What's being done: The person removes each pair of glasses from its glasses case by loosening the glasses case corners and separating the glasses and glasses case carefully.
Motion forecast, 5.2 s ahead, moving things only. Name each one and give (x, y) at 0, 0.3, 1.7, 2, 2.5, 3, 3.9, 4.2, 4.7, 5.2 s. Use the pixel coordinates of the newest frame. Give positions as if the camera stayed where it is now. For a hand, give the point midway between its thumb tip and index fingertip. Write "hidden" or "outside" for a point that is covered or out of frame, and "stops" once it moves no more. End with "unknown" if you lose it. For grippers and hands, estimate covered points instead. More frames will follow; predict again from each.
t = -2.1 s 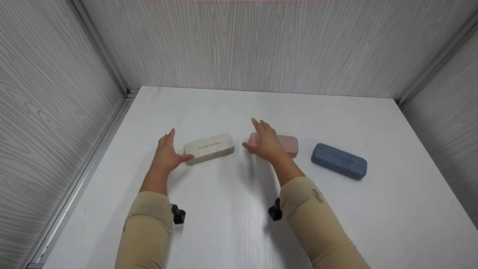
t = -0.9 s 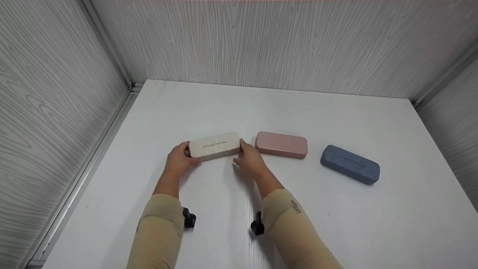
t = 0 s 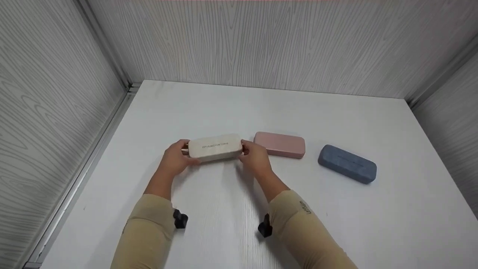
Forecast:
cream glasses case: (215, 148) (219, 152) (223, 166) (223, 167) (223, 167) (223, 167) (223, 166) stops
left hand: (194, 148) (196, 152) (202, 166) stops
right hand: (237, 145) (240, 147) (244, 164) (240, 158) (235, 161) (234, 161) (235, 157) (234, 156) (234, 155) (235, 147)

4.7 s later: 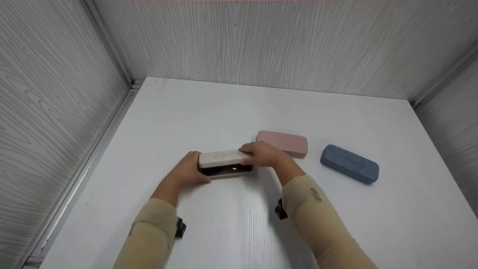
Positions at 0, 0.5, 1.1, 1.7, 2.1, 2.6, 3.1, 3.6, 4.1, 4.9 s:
black sunglasses: (227, 170) (227, 170) (227, 170) (227, 170) (226, 165) (224, 166) (223, 167) (221, 167) (222, 166) (236, 162)
right hand: (237, 153) (238, 145) (237, 141) (240, 141) (230, 158) (227, 160) (229, 161) (229, 162) (230, 160) (240, 160)

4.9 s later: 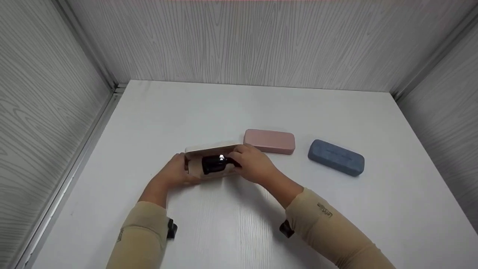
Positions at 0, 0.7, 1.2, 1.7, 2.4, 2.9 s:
black sunglasses: (223, 162) (224, 186) (225, 189) (225, 188) (229, 187) (229, 187)
right hand: (227, 160) (230, 181) (231, 182) (230, 182) (233, 154) (232, 133)

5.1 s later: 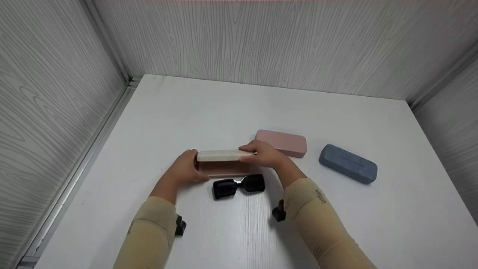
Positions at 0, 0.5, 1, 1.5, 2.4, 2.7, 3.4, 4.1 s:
cream glasses case: (224, 163) (224, 162) (225, 162) (224, 163) (225, 163) (225, 163) (225, 160) (218, 138)
left hand: (202, 166) (202, 165) (202, 165) (202, 165) (203, 164) (203, 163) (204, 162) (197, 137)
right hand: (236, 150) (236, 151) (236, 153) (237, 155) (237, 156) (237, 158) (242, 155) (239, 131)

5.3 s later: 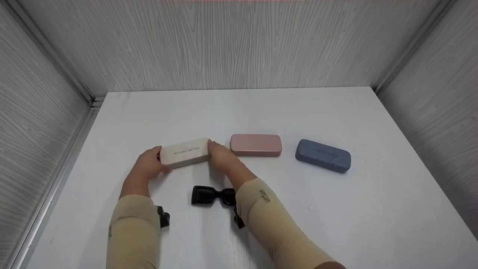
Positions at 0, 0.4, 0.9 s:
left hand: (163, 153) (164, 152) (165, 143)

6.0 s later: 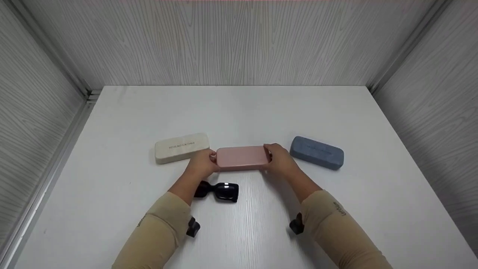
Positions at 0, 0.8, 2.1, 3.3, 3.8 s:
right hand: (258, 152) (255, 153) (256, 147) (253, 134) (254, 133)

